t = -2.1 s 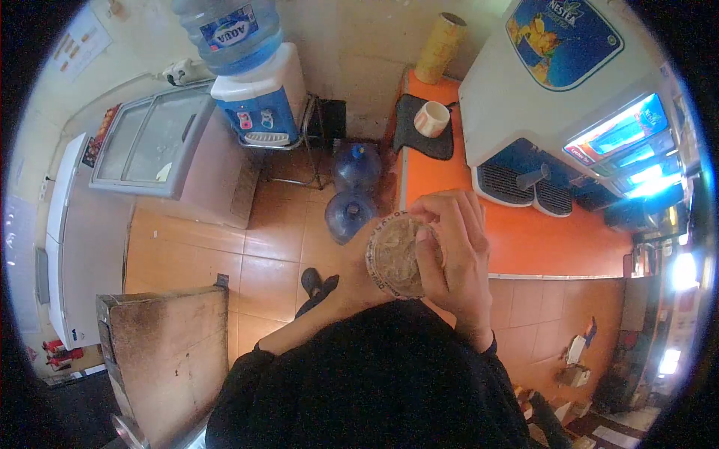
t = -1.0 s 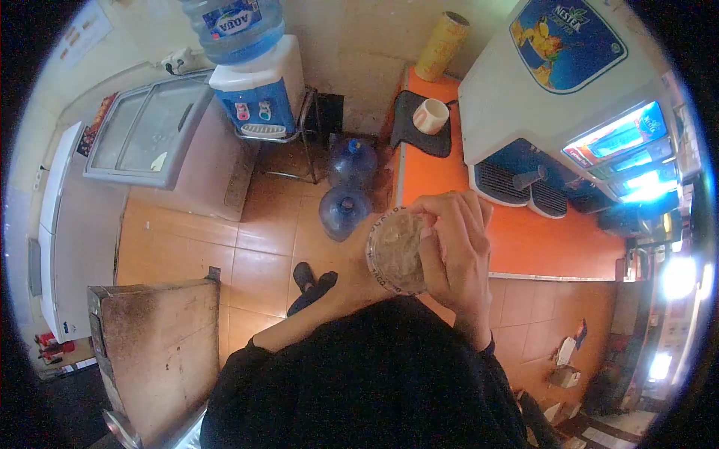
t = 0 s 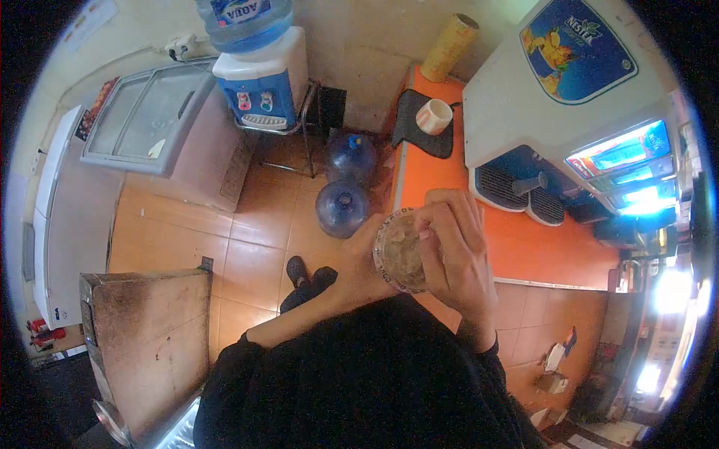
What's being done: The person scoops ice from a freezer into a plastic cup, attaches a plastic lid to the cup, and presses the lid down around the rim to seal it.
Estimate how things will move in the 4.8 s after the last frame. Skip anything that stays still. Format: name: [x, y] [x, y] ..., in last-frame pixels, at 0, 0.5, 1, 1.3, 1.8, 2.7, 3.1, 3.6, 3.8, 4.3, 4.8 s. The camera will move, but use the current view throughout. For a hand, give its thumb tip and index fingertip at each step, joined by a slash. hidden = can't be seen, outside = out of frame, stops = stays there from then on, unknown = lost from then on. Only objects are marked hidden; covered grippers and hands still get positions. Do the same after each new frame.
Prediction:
lidded clear plastic cup of iced coffee: [406, 251] [405, 247] [401, 241] [401, 241] [400, 237] [395, 241] [391, 253] [385, 245] stops
left hand: [424, 272]/[404, 226] [424, 268]/[404, 220] [422, 262]/[398, 214] [423, 261]/[399, 213] [418, 258]/[390, 210] [418, 259]/[388, 214] [421, 272]/[391, 218] [408, 268]/[381, 219] [409, 270]/[382, 219] [412, 266]/[383, 221] [418, 266]/[380, 215]
right hand: [428, 235]/[428, 220] [424, 223]/[424, 211] [419, 216]/[426, 208] [414, 212]/[426, 213] [406, 198]/[423, 196] [414, 224]/[417, 215] [408, 261]/[405, 234] [393, 241]/[405, 223] [399, 233]/[410, 212] [394, 225]/[407, 205] [390, 224]/[403, 213]

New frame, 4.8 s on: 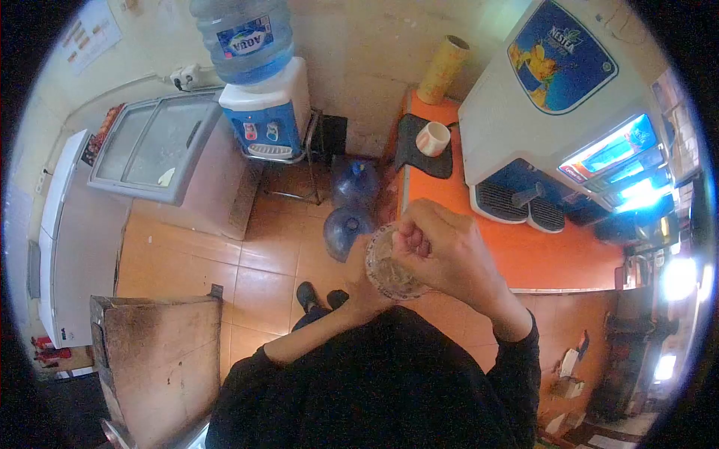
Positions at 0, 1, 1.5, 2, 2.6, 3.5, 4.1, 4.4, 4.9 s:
lidded clear plastic cup of iced coffee: [395, 263] [307, 236] [242, 204] [245, 156] [216, 113] [205, 82] [169, 119] [158, 61] [139, 40]
left hand: [428, 278]/[391, 234] [337, 260]/[318, 209] [253, 217]/[242, 193] [253, 167]/[244, 154] [226, 140]/[225, 108] [180, 117]/[238, 85] [170, 98]/[204, 106] [150, 50]/[189, 66] [150, 25]/[167, 14]
right hand: [402, 241]/[412, 231] [311, 255]/[305, 205] [234, 229]/[233, 185] [236, 171]/[240, 139] [218, 127]/[225, 87] [177, 97]/[216, 38] unknown

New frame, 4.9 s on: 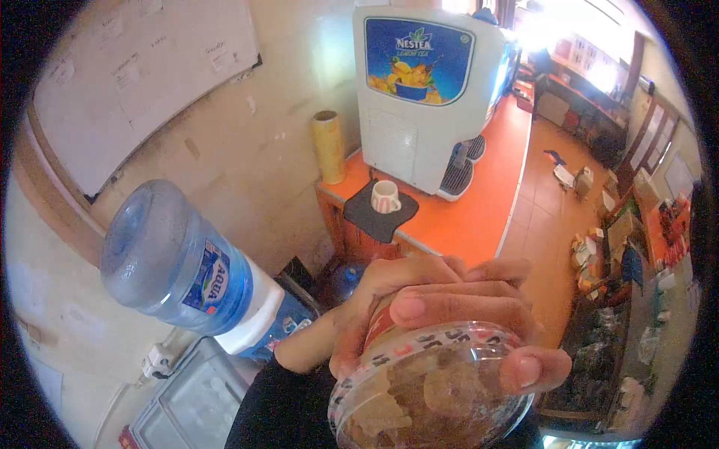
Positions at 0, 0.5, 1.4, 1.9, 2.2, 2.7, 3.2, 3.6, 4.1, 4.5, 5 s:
lidded clear plastic cup of iced coffee: [429, 384] [458, 405] [460, 392] [464, 357] [436, 319] [374, 234] [353, 230] [332, 235] [331, 260] [328, 269] [331, 268]
left hand: [298, 383]/[359, 335] [357, 416]/[412, 342] [359, 394]/[407, 328] [388, 310]/[451, 280] [381, 283]/[420, 264] [330, 245]/[363, 225] [325, 259]/[349, 224] [331, 268]/[319, 232] [336, 294]/[310, 253] [330, 302]/[317, 261] [310, 294]/[331, 260]

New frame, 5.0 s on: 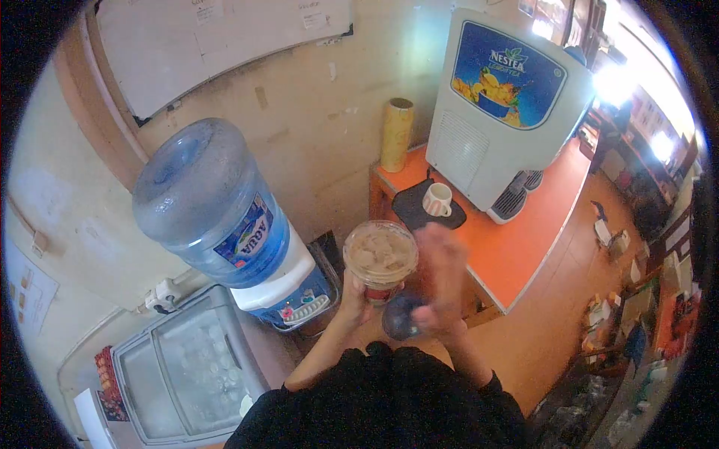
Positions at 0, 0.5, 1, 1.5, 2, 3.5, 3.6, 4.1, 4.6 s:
lidded clear plastic cup of iced coffee: [381, 258] [398, 254] [423, 227] [393, 259] [394, 263] [360, 340] [362, 343] [490, 336] [549, 352]
left hand: [355, 279]/[380, 249] [346, 248]/[390, 235] [355, 239]/[390, 238] [355, 257]/[382, 247] [356, 270]/[381, 263] [326, 342]/[368, 336] [333, 341]/[381, 341] [409, 323]/[448, 311] [500, 348]/[538, 342]
right hand: [407, 315]/[440, 235] [380, 295]/[433, 193] [393, 247]/[475, 172] [369, 290]/[433, 208] [368, 293]/[426, 218] [338, 391]/[384, 299] [359, 392]/[391, 297] [458, 359]/[518, 308] [570, 378]/[608, 308]

